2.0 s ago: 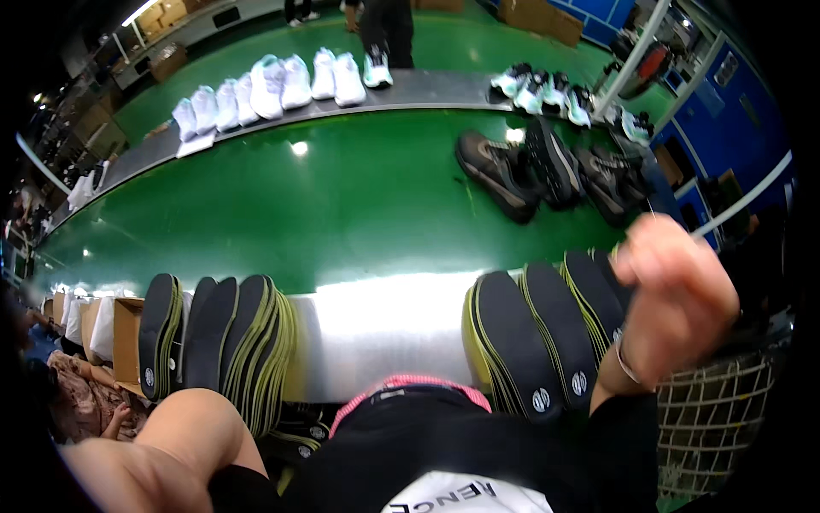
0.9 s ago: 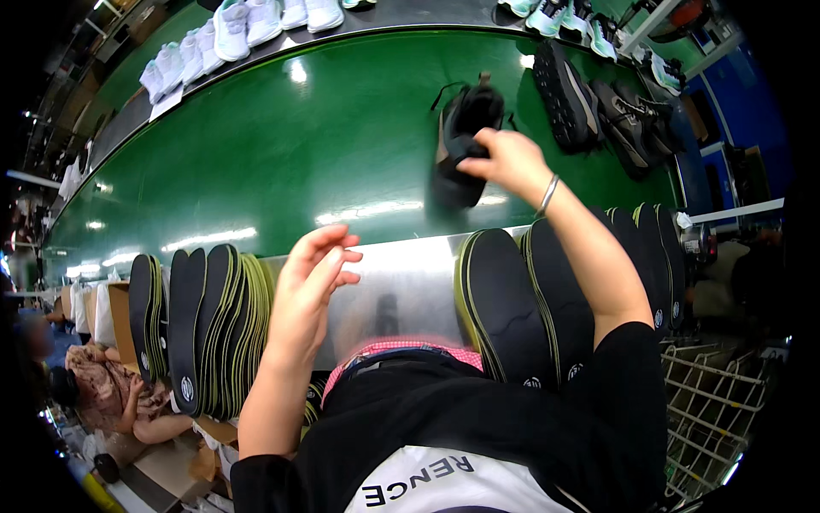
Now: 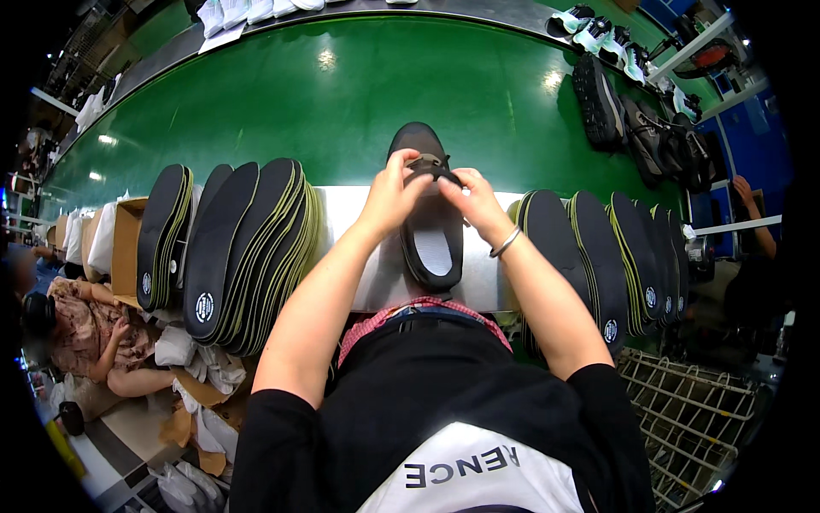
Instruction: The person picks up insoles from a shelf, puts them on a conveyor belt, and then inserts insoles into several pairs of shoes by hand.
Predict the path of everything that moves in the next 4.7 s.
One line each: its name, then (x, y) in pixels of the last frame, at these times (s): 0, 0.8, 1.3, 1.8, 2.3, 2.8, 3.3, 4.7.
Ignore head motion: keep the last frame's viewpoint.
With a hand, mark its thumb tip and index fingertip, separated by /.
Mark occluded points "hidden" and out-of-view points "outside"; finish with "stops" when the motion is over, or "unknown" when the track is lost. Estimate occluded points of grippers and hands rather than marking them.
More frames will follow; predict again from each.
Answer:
brown and black shoe: (427, 208) (422, 209) (422, 210) (422, 212) (462, 212) (464, 211) (449, 199) (375, 212)
black and yellow insole: (637, 254) (637, 254) (637, 254) (637, 254) (637, 254) (621, 241) (608, 197) (440, 216)
left hand: (425, 180)/(417, 159) (426, 167)/(425, 160) (424, 195)/(422, 160) (421, 193)/(420, 161) (403, 191)/(407, 166) (403, 193)/(403, 176) (409, 194)/(408, 180) (406, 186)/(401, 179)
right hand: (439, 187)/(440, 185) (441, 171)/(434, 181) (441, 169)/(435, 179) (439, 169)/(434, 179) (469, 199)/(476, 171) (610, 262)/(632, 245) (609, 242)/(630, 211) (458, 255)/(468, 244)

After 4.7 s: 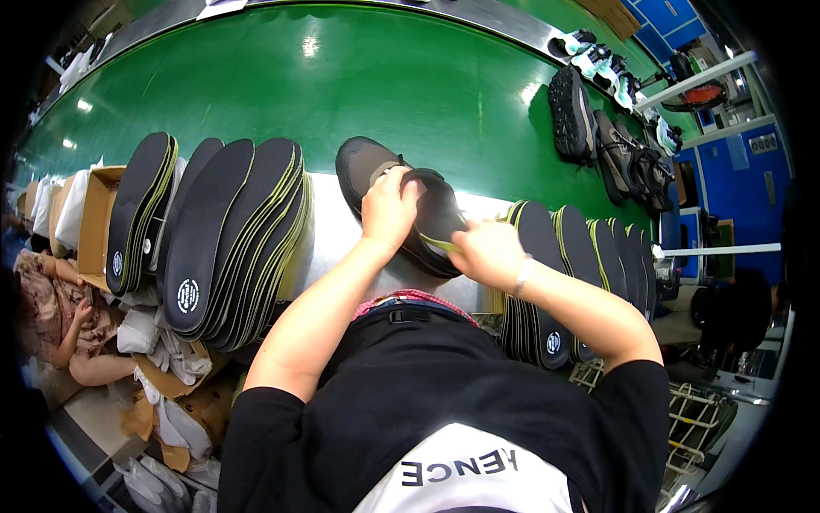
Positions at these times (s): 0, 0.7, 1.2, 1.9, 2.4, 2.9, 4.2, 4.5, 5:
left hand: (413, 182)/(408, 174) (408, 185)/(404, 173) (389, 170)/(388, 161) (551, 325)/(570, 299) (580, 438)/(605, 434) (573, 479)/(590, 483) (540, 480)/(556, 476) (484, 448)/(495, 439) (440, 487)/(433, 464)
right hand: (457, 256)/(466, 246) (430, 246)/(428, 244) (397, 264)/(400, 254) (530, 458)/(536, 450) outside outside outside outside outside

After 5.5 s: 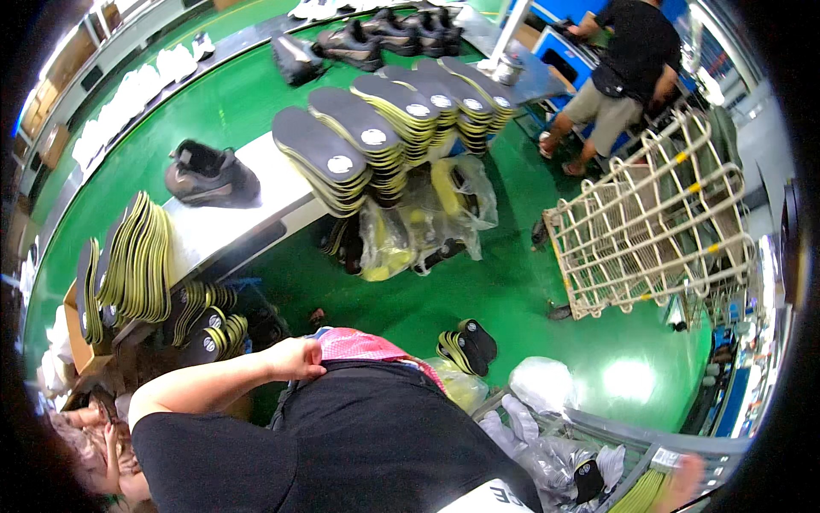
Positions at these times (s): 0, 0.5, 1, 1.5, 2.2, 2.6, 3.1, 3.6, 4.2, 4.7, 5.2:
brown and black shoe: (211, 177) (211, 177) (211, 177) (211, 177) (210, 194) (187, 175) stops
brown and black shoe: (296, 58) (296, 58) (296, 58) (296, 58) (296, 60) (239, 124) (233, 135) (246, 153) stops
black and yellow insole: hidden (229, 176) (229, 176) (229, 176) (223, 207) (190, 192) stops
black and yellow insole: (351, 118) (351, 118) (351, 118) (351, 118) (351, 118) (351, 118) (351, 118) (366, 119) (273, 105) (267, 125) (263, 138)
left hand: (326, 371)/(314, 363) (242, 367)/(242, 374) (214, 374)/(225, 370) (195, 209)/(179, 216) (203, 216)/(193, 205) (177, 192)/(160, 182) (237, 155)/(236, 127) (241, 132)/(244, 128) stops
right hand: (624, 476)/(630, 468) (381, 352)/(376, 348) (390, 290)/(377, 296) (320, 75)/(316, 84) (302, 79)/(314, 76) (255, 154)/(261, 149) (254, 189)/(258, 180) (368, 136)/(391, 118) (288, 94)/(294, 112) (268, 127)/(269, 138) (257, 140)/(262, 149)

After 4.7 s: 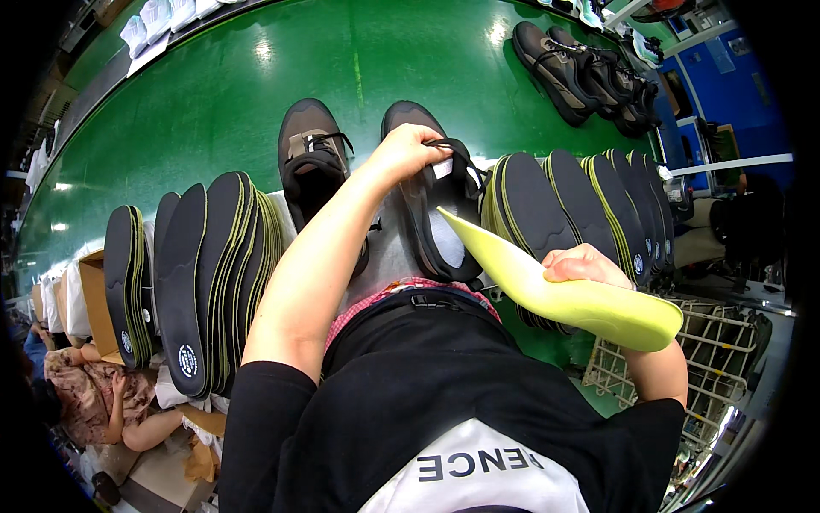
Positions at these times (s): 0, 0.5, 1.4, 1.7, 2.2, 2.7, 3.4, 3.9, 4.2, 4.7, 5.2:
brown and black shoe: (433, 192) (433, 192) (453, 192) (459, 191) (443, 191) (449, 199) (435, 202) (435, 204) (434, 204) (434, 199) (430, 198)
black and yellow insole: (564, 289) (544, 293) (581, 216) stops
black and yellow insole: hidden hidden (637, 197) (637, 197) (632, 198) (585, 250) (500, 243) (487, 231) (484, 225) (482, 229) hidden
left hand: (448, 155)/(446, 148) (446, 154)/(438, 147) (415, 162)/(420, 155) (417, 165)/(423, 156) (430, 162)/(426, 153) (440, 165)/(437, 157) (447, 165)/(447, 156) (447, 161)/(444, 154) (448, 163)/(447, 155) (446, 169)/(444, 158) (443, 168)/(443, 157)
right hand: (551, 271)/(543, 286) (521, 270)/(520, 283) (593, 233)/(603, 231) (636, 219)/(651, 214) (633, 220)/(642, 210) (609, 246)/(600, 257) (496, 255)/(505, 254) (491, 269)/(509, 232) (496, 247)/(508, 244) (482, 229)/(489, 227) (475, 236)/(478, 231)

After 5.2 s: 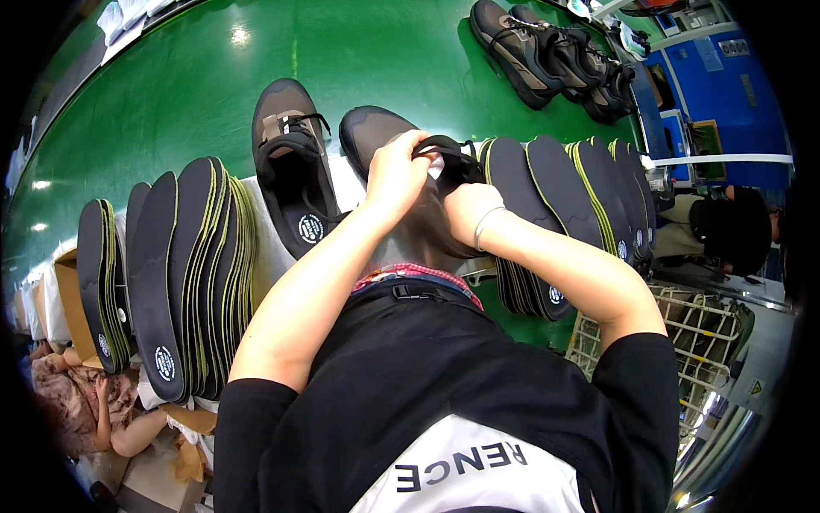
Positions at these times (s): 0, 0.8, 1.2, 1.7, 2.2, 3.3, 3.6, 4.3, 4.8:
brown and black shoe: (293, 165) (293, 165) (293, 165) (293, 165) (293, 165) (290, 159) (278, 133) (195, 75) (195, 75)
brown and black shoe: (415, 180) (415, 181) (414, 181) (422, 174) (406, 176) (368, 157) (352, 151) (251, 68) (251, 68)
brown and black shoe: (514, 54) (514, 54) (514, 54) (514, 54) (514, 54) (514, 54) (514, 54) (514, 54) (496, 43)
brown and black shoe: (559, 54) (559, 54) (559, 54) (559, 54) (559, 54) (559, 54) (559, 54) (559, 54) (530, 37)
black and yellow insole: hidden hidden (451, 209) (458, 222) hidden hidden hidden (269, 64) (269, 64)
left hand: (427, 150)/(426, 138) (425, 152)/(426, 138) (428, 152)/(428, 141) (426, 156)/(424, 140) (433, 172)/(434, 147) (360, 195)/(309, 192) (316, 139)/(298, 141) (322, 127)/(302, 98) (367, 165)/(346, 147)
right hand: (458, 220)/(461, 215) (466, 232)/(466, 225) (481, 260)/(474, 241) (448, 221)/(431, 209) (411, 183)/(409, 176) (386, 245)/(386, 233) (366, 194)/(364, 176) (545, 96)/(554, 83) (520, 59)/(534, 58)

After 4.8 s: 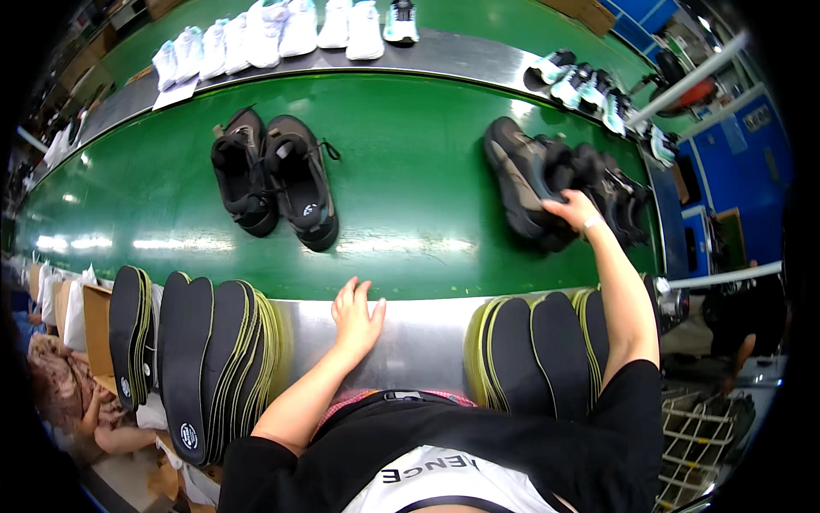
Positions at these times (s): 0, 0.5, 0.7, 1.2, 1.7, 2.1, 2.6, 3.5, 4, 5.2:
brown and black shoe: (525, 182) (374, 308) (365, 320) (373, 324) (365, 321) (367, 317) (369, 317) (355, 327) stops
brown and black shoe: (559, 180) (436, 298) (434, 327) (428, 320) stops
black and yellow insole: hidden (617, 356) (617, 356) (617, 356) (615, 337) (386, 494) (364, 488) (351, 434) hidden hidden
left hand: (384, 305)/(367, 283) (394, 322)/(345, 280) (371, 351)/(335, 312) (371, 329)/(372, 302) (374, 291)/(368, 280) (372, 282)/(369, 284) (373, 282)/(371, 280) (355, 300)/(348, 291) (355, 301)/(350, 294) (356, 307)/(351, 297)
right hand: (544, 209)/(560, 201) (401, 382)/(419, 357) (404, 414)/(408, 389) (592, 346)/(609, 333) (615, 337)/(630, 332) (488, 427)/(498, 414) (442, 421)/(459, 416) (409, 403)/(423, 387) (380, 356)/(382, 346) (386, 393)/(389, 363)

